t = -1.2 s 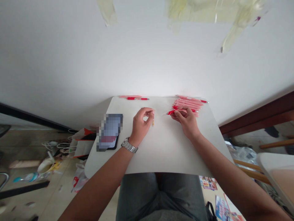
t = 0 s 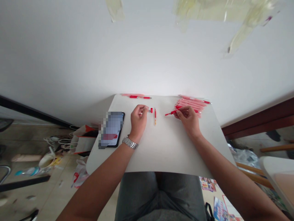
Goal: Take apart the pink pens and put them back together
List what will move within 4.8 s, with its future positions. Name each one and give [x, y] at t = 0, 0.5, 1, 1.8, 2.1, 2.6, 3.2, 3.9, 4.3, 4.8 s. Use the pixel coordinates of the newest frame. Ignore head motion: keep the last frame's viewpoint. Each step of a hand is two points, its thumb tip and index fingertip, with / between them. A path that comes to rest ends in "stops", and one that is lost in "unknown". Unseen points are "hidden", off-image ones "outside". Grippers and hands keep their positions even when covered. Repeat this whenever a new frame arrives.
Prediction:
clear pen barrel with red grip: [173, 112] [173, 112] [175, 112] [174, 111] [169, 114] [165, 117] stops
small red pen plunger: [167, 115] [157, 121] stops
left hand: [147, 107]/[148, 109] [148, 108]/[149, 110] [149, 107]/[149, 110] [156, 112]/[157, 114] [156, 112]/[157, 113] [156, 112]/[156, 113] [155, 111]/[156, 113] [154, 110]/[155, 112] [152, 109]/[153, 112] [152, 109]/[152, 111]
right hand: [177, 110]/[180, 111] [177, 110]/[181, 111] [179, 109]/[182, 109] [179, 111]/[180, 111] [172, 118]/[173, 117] [171, 120]/[171, 119] [183, 116]/[183, 117] [188, 131]/[189, 131] [173, 118]/[172, 119] [166, 112]/[166, 113]

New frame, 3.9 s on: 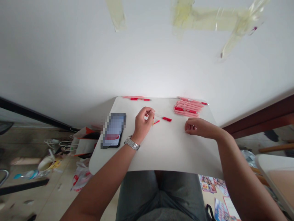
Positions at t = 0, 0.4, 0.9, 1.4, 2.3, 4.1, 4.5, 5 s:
clear pen barrel with red grip: [164, 118] [164, 118] [164, 118] [164, 118] [164, 118] [169, 117] [177, 109] [178, 108]
left hand: [153, 111]/[154, 113] [152, 110]/[153, 113] [152, 110]/[152, 112] [151, 110]/[152, 112] [148, 108]/[149, 110] [141, 107]/[143, 109] [159, 117]/[160, 119] [172, 127]/[176, 122]
right hand: [186, 131]/[187, 131] [171, 119]/[171, 120] [165, 113]/[165, 114] [172, 110]/[175, 113] [180, 110]/[184, 117] [170, 118]/[170, 118] [177, 111]/[180, 111] [178, 110]/[181, 111]

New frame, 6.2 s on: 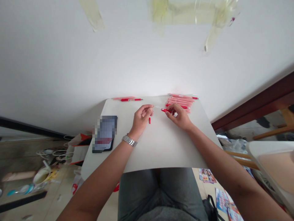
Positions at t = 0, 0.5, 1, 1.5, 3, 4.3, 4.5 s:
small red pen plunger: [150, 121] [150, 121] [150, 121] [150, 121] hidden [153, 112] [152, 111]
left hand: [152, 109]/[152, 108] [152, 109]/[151, 107] [153, 110]/[153, 108] [154, 111]/[154, 106] [151, 118]/[150, 116] [155, 111]/[153, 113] [152, 110]/[150, 110]

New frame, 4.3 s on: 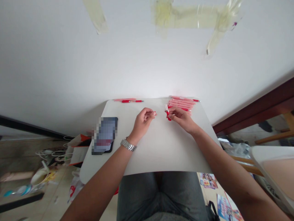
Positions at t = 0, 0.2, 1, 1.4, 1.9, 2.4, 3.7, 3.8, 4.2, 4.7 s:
clear pen barrel with red grip: [168, 114] [168, 116] [165, 117] [164, 121] [163, 123] [163, 125] [165, 118] [165, 118] [166, 117] [166, 116]
left hand: [156, 113]/[154, 114] [153, 111]/[151, 112] [154, 113]/[153, 111] [154, 113]/[152, 110] [156, 113]/[155, 111] [158, 115]/[157, 114] [155, 113]/[154, 113] [153, 112]/[152, 112] [141, 110]/[142, 110] [140, 113]/[142, 111]
right hand: [168, 116]/[168, 114] [168, 117]/[168, 118] [166, 119]/[166, 119] [165, 122]/[164, 123] [164, 124]/[163, 125] [164, 125]/[162, 126] [164, 119]/[165, 119] [165, 118]/[166, 118] [166, 116]/[168, 116] [166, 116]/[169, 116]

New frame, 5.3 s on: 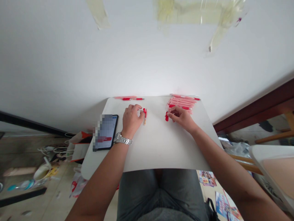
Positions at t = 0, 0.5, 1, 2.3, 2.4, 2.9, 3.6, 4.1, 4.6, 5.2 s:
clear pen barrel with red grip: [167, 114] [167, 114] [167, 114] [167, 114] [167, 114] [167, 114] [165, 118] [163, 120] stops
red ink refill: [146, 117] [146, 117] [146, 116] hidden hidden hidden [152, 110] hidden hidden hidden
left hand: [141, 112]/[142, 109] [142, 111]/[141, 110] [145, 114]/[143, 117] [151, 120]/[150, 119] [151, 120]/[151, 119] [154, 117]/[155, 116] [154, 110]/[154, 110] [153, 109]/[152, 110] [156, 111]/[155, 111] [157, 112]/[157, 113]
right hand: [167, 114]/[169, 114] [167, 114]/[169, 114] [167, 114]/[169, 114] [167, 114]/[169, 115] [167, 114]/[169, 115] [167, 114]/[169, 115] [164, 118]/[166, 118] [163, 121]/[164, 122] stops

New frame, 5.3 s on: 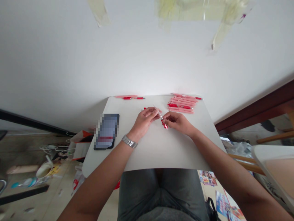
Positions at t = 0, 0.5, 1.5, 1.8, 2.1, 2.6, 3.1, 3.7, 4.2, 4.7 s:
red ink refill: hidden hidden [155, 118] [155, 117] [155, 118] [155, 118] [159, 121] [162, 120] stops

